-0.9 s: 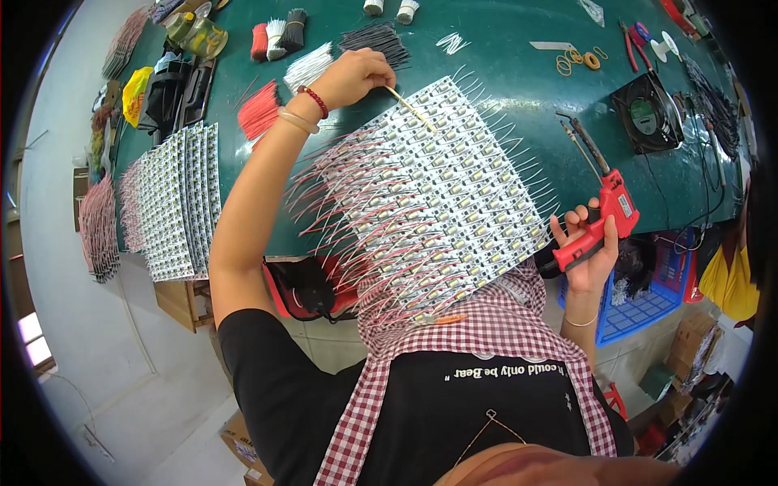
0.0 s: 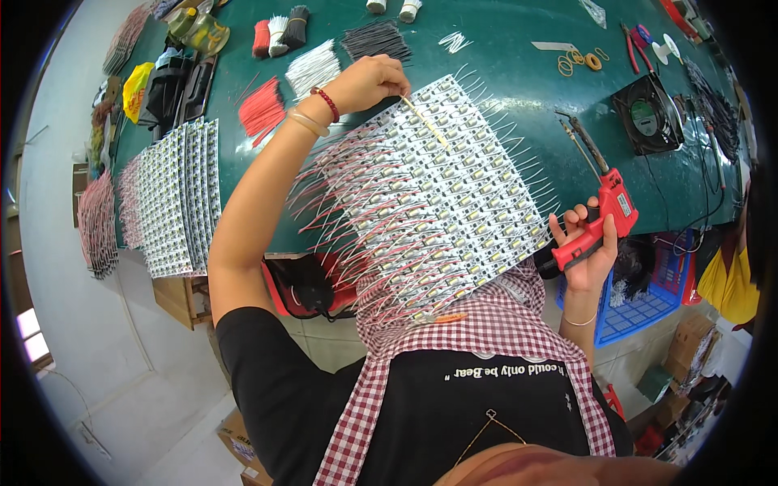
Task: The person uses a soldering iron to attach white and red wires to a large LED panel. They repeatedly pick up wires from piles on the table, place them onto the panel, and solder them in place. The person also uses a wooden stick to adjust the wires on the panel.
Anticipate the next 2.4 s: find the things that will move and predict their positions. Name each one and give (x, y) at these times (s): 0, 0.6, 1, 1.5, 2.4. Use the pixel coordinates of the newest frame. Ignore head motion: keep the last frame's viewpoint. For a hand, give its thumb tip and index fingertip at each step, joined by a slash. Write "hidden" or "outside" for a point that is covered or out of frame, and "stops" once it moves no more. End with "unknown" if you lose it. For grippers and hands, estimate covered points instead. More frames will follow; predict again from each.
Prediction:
thin wooden stick: (424, 122) (434, 131) (424, 139) (404, 137) (435, 149)
left hand: (400, 91)/(405, 95) (408, 99)/(416, 101) (397, 105)/(407, 110) (374, 102)/(382, 105) (400, 112)/(411, 115)

